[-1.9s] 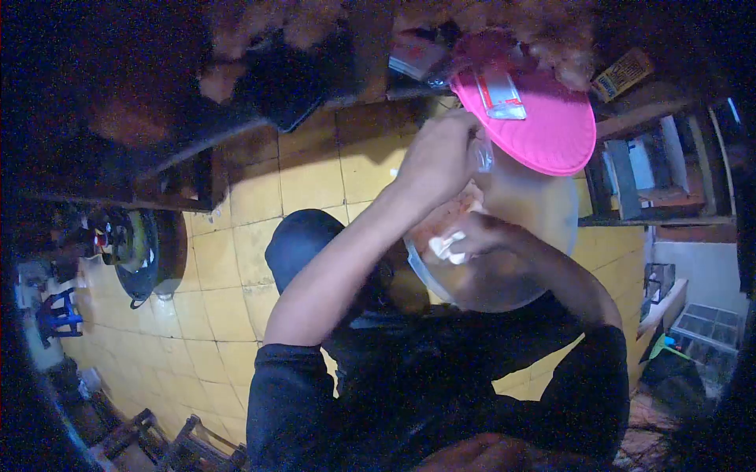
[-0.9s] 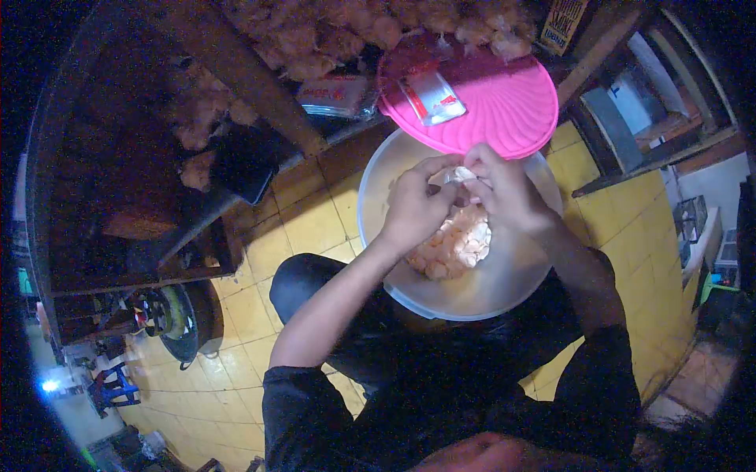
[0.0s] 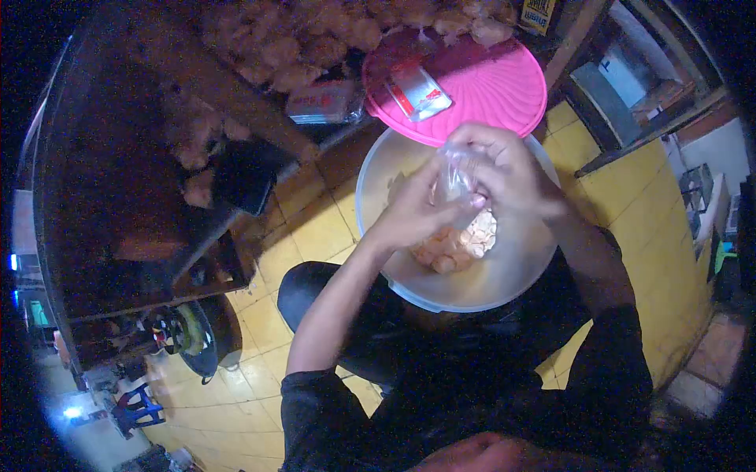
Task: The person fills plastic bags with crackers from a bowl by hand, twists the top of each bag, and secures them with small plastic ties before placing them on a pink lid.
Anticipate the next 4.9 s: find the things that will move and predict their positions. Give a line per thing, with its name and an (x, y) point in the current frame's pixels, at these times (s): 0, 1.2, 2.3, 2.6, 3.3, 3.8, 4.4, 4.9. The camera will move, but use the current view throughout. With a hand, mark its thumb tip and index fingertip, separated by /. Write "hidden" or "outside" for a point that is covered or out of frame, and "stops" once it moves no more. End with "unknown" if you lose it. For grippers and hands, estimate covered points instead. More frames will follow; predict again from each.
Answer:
small clear plastic bag: (456, 179) (440, 153) (464, 193) (468, 180) (473, 215) (465, 201) (462, 199) (450, 208)
left hand: (477, 185)/(472, 161) (443, 167)/(468, 161) (449, 186)/(445, 181) (463, 173)/(454, 165) (461, 171)/(460, 157) (468, 170)/(462, 160) (468, 188)/(459, 174) (448, 171)/(448, 154)
right hand: (453, 150)/(443, 157) (449, 203)/(449, 193) (457, 172)/(459, 166) (461, 140)/(465, 131) (469, 169)/(462, 164) (476, 153)/(470, 145) (473, 182)/(469, 174) (467, 175)/(459, 163)

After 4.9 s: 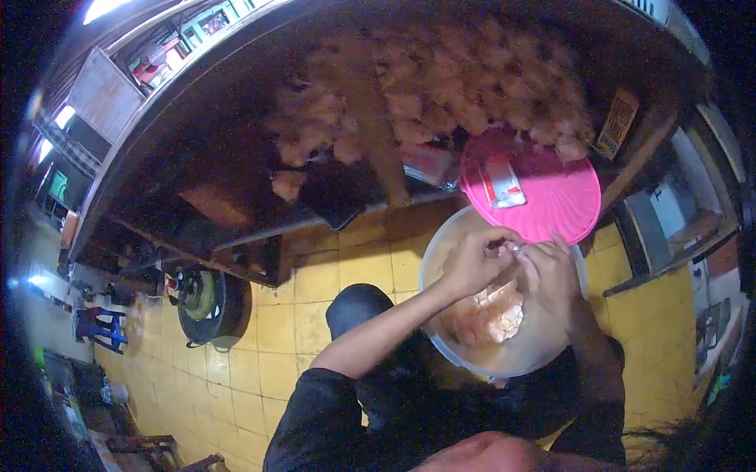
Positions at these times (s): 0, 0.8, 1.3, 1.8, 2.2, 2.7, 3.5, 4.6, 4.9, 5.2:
small clear plastic bag: (503, 281) (508, 150) hidden hidden hidden hidden hidden hidden hidden hidden
small clear plastic bag: hidden hidden hidden hidden hidden (550, 211) (507, 238) (475, 246) (480, 245) (489, 260)
handful of pale crackers: hidden hidden hidden hidden hidden hidden hidden hidden (466, 319) (519, 259)
left hand: (512, 251)/(516, 239) (462, 180)/(468, 156) (509, 205)/(511, 195) (500, 201)/(498, 198) (505, 200)/(506, 194) (521, 205)/(522, 185) (503, 217)/(501, 226) (466, 242)/(474, 232) (463, 237)/(475, 227) (472, 243)/(489, 234)
right hand: (523, 260)/(521, 249) (561, 223)/(557, 210) (526, 209)/(525, 194) (523, 199)/(521, 190) (523, 203)/(522, 199) (575, 192)/(571, 191) (516, 236)/(520, 249) (451, 331)/(450, 326) (472, 316)/(466, 312) (517, 272)/(510, 262)

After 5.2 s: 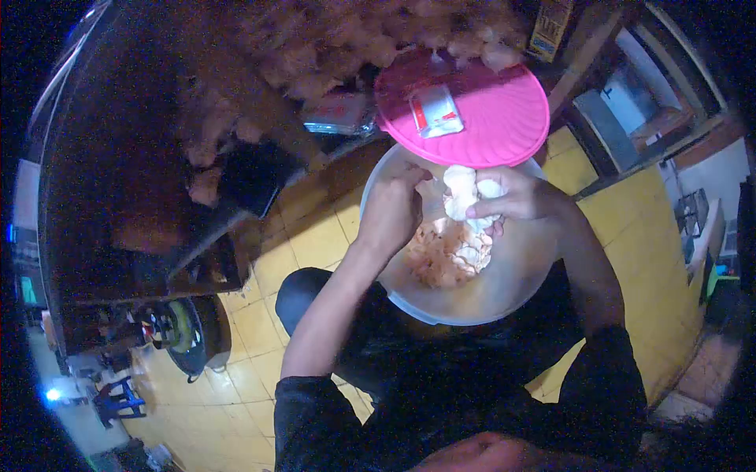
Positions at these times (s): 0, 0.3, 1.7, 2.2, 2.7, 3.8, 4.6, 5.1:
small clear plastic bag: (432, 203) (451, 209) (443, 231) (438, 229) (451, 229) hidden (424, 212) (454, 224)
handful of pale crackers: (468, 195) (463, 186) (452, 206) (459, 200) (455, 218) hidden hidden hidden
handful of pale crackers: hidden hidden hidden hidden hidden (455, 274) (459, 217) (464, 185)
left hand: (408, 189)/(425, 173) (441, 201)/(446, 176) (445, 203)/(446, 182) (434, 202)/(441, 191) (453, 230)/(453, 195) (388, 177)/(391, 167) (408, 191)/(412, 174) (463, 225)/(463, 186)
right hand: (469, 211)/(458, 201) (463, 198)/(455, 173) (455, 219)/(445, 199) (458, 196)/(453, 178) (446, 204)/(436, 190) (435, 272)/(435, 263) (460, 229)/(448, 213) (459, 197)/(465, 166)

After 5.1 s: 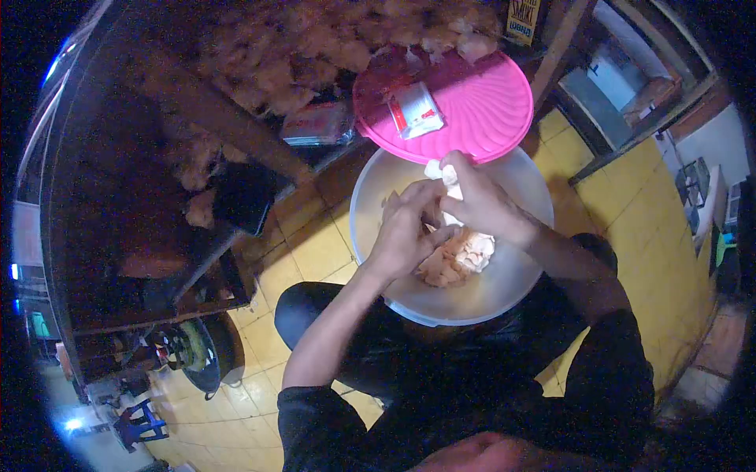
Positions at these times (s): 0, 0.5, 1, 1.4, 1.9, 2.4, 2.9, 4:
small clear plastic bag: (439, 224) (431, 230) (428, 232) (428, 233) (421, 245) (427, 234) (428, 221) (437, 235)
handful of pale crackers: (446, 183) (433, 192) (441, 208) (441, 209) (435, 207) (431, 208) hidden hidden
left hand: (449, 224)/(445, 184) (420, 205)/(412, 181) (418, 188)/(414, 189) (426, 195)/(426, 186) (418, 197)/(423, 192) (421, 193)/(421, 190) (406, 201)/(408, 181) (453, 214)/(462, 215)
right hand: (443, 196)/(446, 163) (433, 203)/(422, 180) (432, 213)/(431, 199) (435, 215)/(433, 193) (439, 211)/(436, 188) (440, 208)/(428, 194) (447, 191)/(443, 183) (451, 158)/(443, 153)

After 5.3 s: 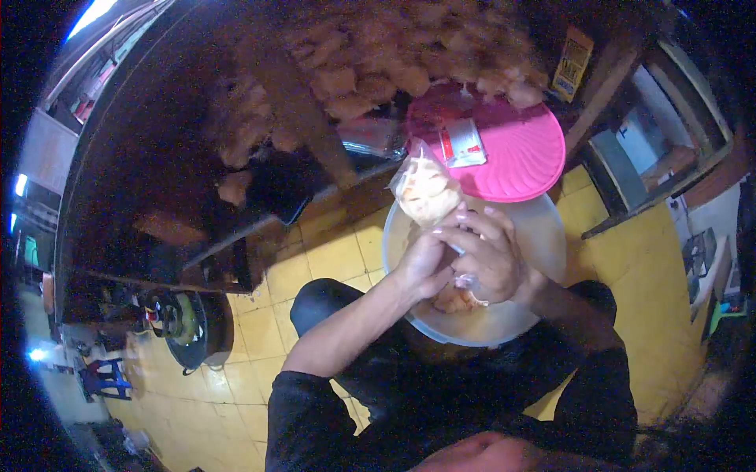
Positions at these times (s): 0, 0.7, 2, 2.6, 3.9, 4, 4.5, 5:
small clear plastic bag: (428, 192) (408, 184) (456, 171) (480, 238) (481, 251) (488, 246) (477, 238) (476, 243)
left hand: (450, 202)/(469, 208) (445, 190)/(450, 212) (469, 209)/(472, 227) (464, 216)/(461, 203) (482, 214)/(482, 203) (485, 209)/(484, 198) (480, 216)/(480, 205) (481, 224)/(480, 205)
right hand: (452, 282)/(463, 263) (456, 249)/(456, 258) (495, 210)/(495, 208) (480, 204)/(477, 198) (492, 209)/(493, 209) (494, 202)/(497, 198) (484, 208)/(480, 200) (491, 214)/(489, 207)

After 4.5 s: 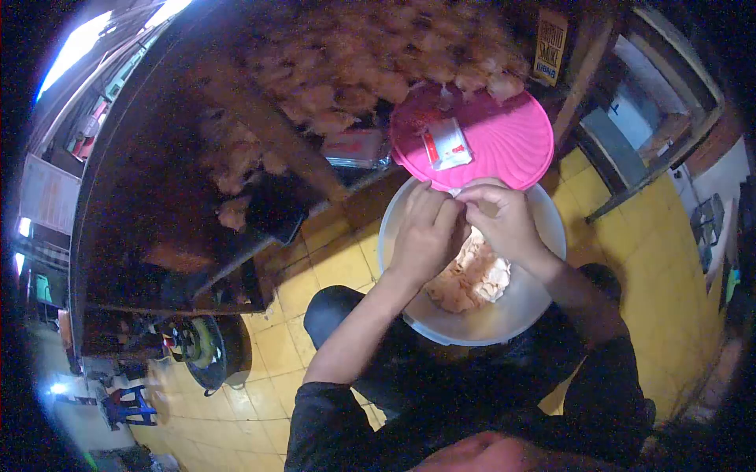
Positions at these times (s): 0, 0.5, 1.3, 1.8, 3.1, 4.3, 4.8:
small clear plastic bag: (463, 236) (463, 241) (451, 236) (466, 246) (485, 250) hidden hidden
left hand: (463, 214)/(461, 203) (465, 222)/(460, 204) (442, 204)/(439, 199) (453, 208)/(455, 199) (478, 228)/(478, 219) (454, 159)/(461, 143) (455, 163)/(456, 152)
right hand: (468, 206)/(463, 198) (475, 211)/(473, 204) (464, 206)/(460, 196) (469, 211)/(475, 208) (483, 209)/(481, 220) (520, 160)/(516, 144) (476, 170)/(471, 151)

